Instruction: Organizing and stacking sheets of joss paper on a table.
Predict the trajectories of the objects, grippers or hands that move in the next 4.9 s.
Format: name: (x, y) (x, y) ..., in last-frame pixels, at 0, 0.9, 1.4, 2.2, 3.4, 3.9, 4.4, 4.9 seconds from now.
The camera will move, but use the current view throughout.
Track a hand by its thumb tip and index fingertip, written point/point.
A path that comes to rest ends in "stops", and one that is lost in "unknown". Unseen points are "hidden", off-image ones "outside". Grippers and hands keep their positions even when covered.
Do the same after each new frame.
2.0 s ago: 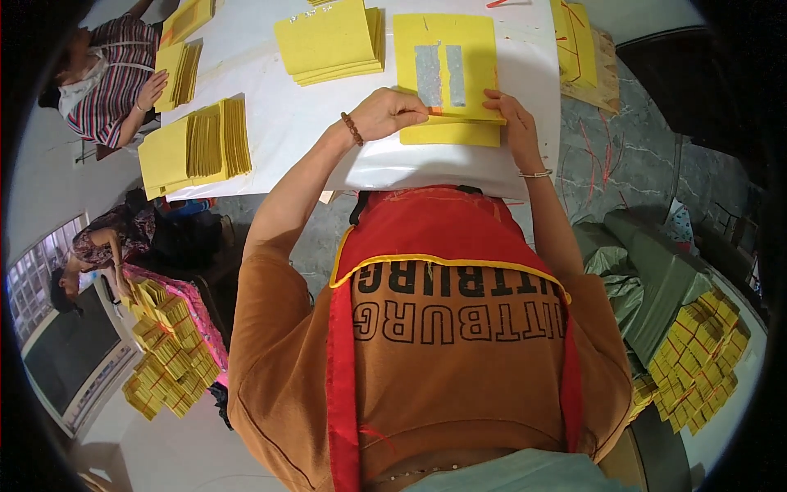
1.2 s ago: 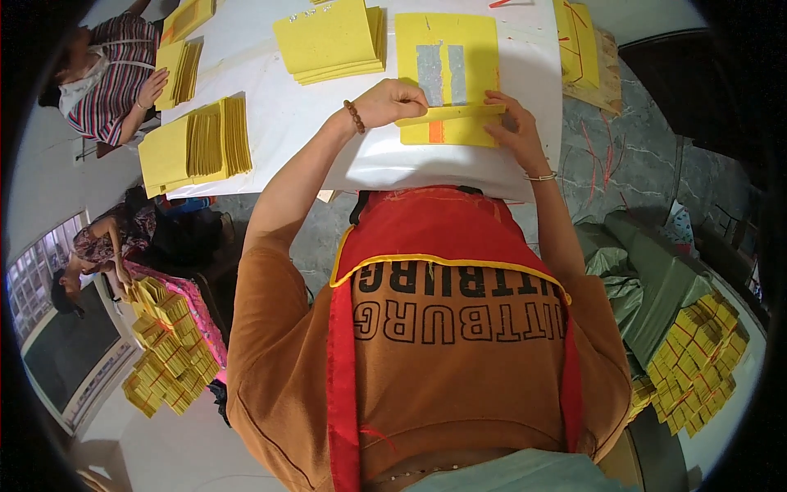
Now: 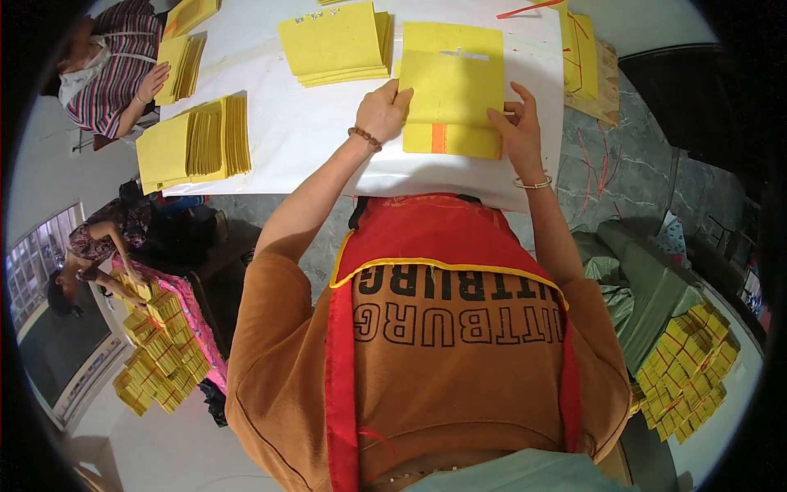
stack of folded yellow joss paper: (334, 46) (334, 46) (334, 46) (334, 46) (336, 53) (333, 48) (319, 50) (323, 54)
yellow joss sheets with narrow foil strips: (453, 90) (452, 95) (452, 104) (340, 39) (352, 41) (350, 38) hidden hidden
left hand: (410, 90)/(399, 101) (448, 118)/(451, 81) (454, 142)/(464, 104) (334, 65)/(357, 33) (333, 46)/(324, 49) (333, 45)/(321, 41) (315, 71)/(267, 32) (318, 79)/(315, 49)
right hand: (492, 106)/(497, 94) (485, 108)/(490, 99) (459, 157)/(467, 118) (421, 92)/(419, 67) (380, 50)/(391, 29) (378, 53)/(399, 24) (372, 70)/(376, 40) (372, 74)/(376, 44)

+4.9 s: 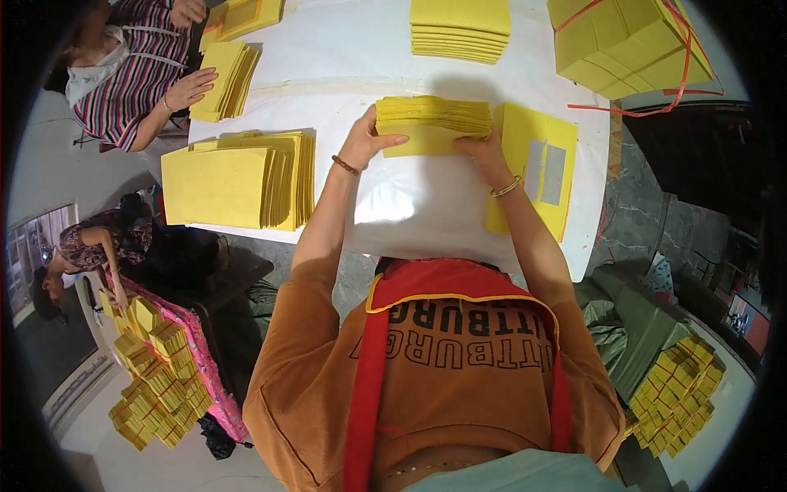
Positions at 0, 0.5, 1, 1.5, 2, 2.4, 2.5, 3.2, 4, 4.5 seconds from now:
stack of folded yellow joss paper: (433, 122) (428, 107) (447, 90) (446, 88) (440, 90) (445, 96) stops
left hand: (405, 139)/(400, 103) (404, 114)/(385, 96) (422, 81)/(384, 63) (420, 83)/(390, 61) (438, 117)/(446, 89) (443, 115)/(450, 88) (440, 116)/(448, 88) (431, 131)/(442, 105) unknown
right hand: (455, 143)/(459, 112) (452, 117)/(459, 100) (484, 83)/(499, 80) (468, 89)/(470, 72) (463, 78)/(463, 69) (458, 90)/(462, 74) (457, 93)/(464, 75) (433, 130)/(447, 92) (427, 148)/(438, 98) (432, 146)/(440, 94)

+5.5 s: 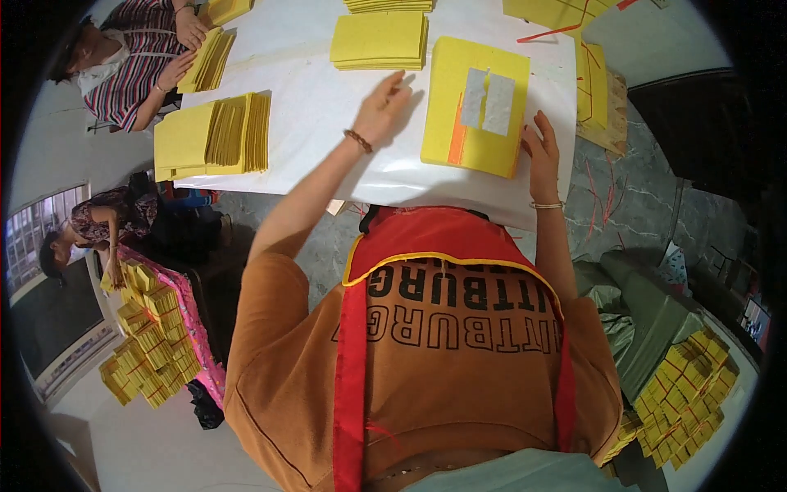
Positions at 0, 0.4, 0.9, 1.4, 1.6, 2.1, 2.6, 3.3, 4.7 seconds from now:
yellow joss sheets with split foil: (477, 102) (477, 105) (478, 108) (478, 106) (479, 105) (480, 105) (480, 104) (478, 104) (476, 145)
left hand: (408, 93)/(401, 75) (433, 120)/(426, 102) (445, 164)/(453, 140) (447, 150)/(445, 147) (444, 148)/(442, 146) (448, 143)/(447, 142) (444, 138)/(445, 140) (439, 173)/(462, 154) (425, 163)/(444, 153)
right hand: (528, 130)/(533, 114) (527, 124)/(525, 111) (505, 155)/(503, 144) (521, 142)/(504, 143) (527, 139)/(505, 143) (529, 138)/(506, 142) (521, 143)/(507, 136) (507, 147)/(506, 131) (506, 182)/(503, 167)

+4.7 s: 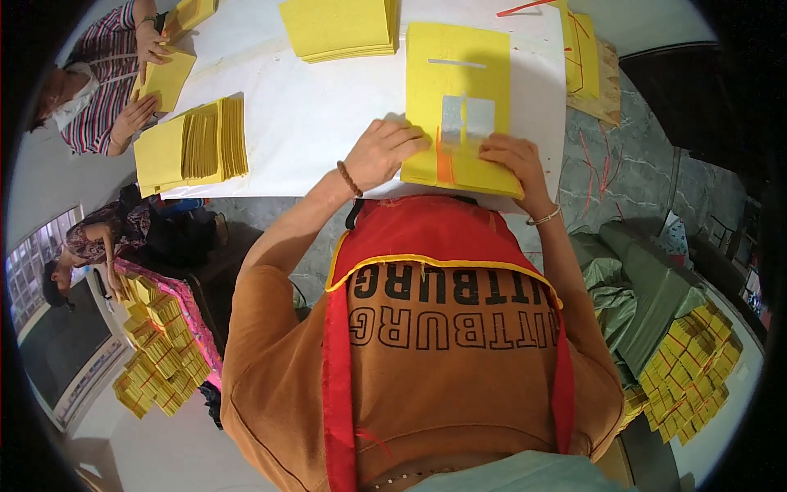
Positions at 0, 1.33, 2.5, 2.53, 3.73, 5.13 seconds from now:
yellow joss sheets with split foil: (459, 129) (456, 107) (363, 84) (351, 67) (350, 26) (346, 24)
left hand: (406, 152)/(425, 140) (460, 159)/(469, 118) (347, 107)/(367, 81) (339, 94)/(358, 66) (358, 55)/(370, 22) (427, 129)/(429, 130)
right hand: (493, 166)/(489, 150) (488, 126)/(499, 103) (388, 47)/(374, 29) (389, 50)/(377, 34) (503, 77)/(500, 62) (512, 106)/(500, 100)

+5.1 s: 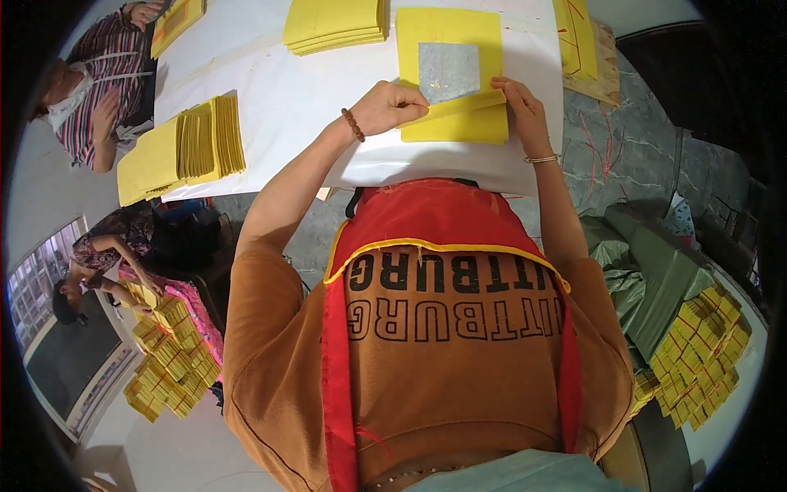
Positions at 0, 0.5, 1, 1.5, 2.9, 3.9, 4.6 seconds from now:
yellow joss sheets with square foil: (450, 69) (450, 70) (451, 65) (451, 102) (448, 88) (324, 6) (336, 9)
left hand: (422, 112)/(424, 113) (422, 106)/(423, 112) (423, 121)/(430, 104) (397, 124)/(421, 112) (455, 139)/(457, 95) (319, 28)/outside (338, 46)/(353, 8)
right hand: (508, 85)/(495, 80) (511, 90)/(495, 83) (495, 108)/(494, 90) (502, 136)/(496, 121) (480, 109)/(492, 82) (523, 104)/(514, 93) (494, 114)/(494, 97)

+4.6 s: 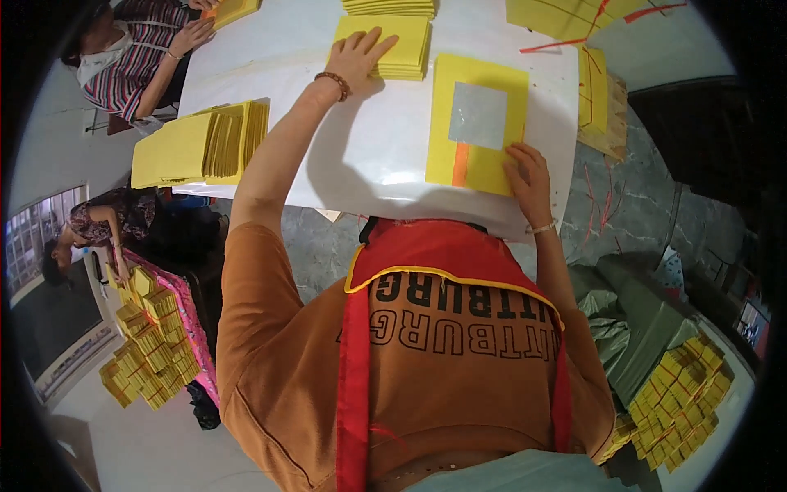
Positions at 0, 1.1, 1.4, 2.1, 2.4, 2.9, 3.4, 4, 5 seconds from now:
left hand: (374, 75)/(396, 41) (445, 182)/(457, 164) (446, 189)/(460, 161) (461, 187)/(472, 146) (454, 188)/(465, 153) (452, 155)/(450, 151) (448, 153)/(449, 154) (450, 147)/(451, 150) (424, 141)/(455, 127)
right hand: (510, 164)/(512, 149) (525, 144)/(507, 123) (516, 141)/(501, 119) (534, 138)/(520, 113) (511, 160)/(505, 145) (530, 150)/(505, 147) (531, 149)/(505, 146) (501, 170)/(509, 136) (515, 165)/(518, 146)

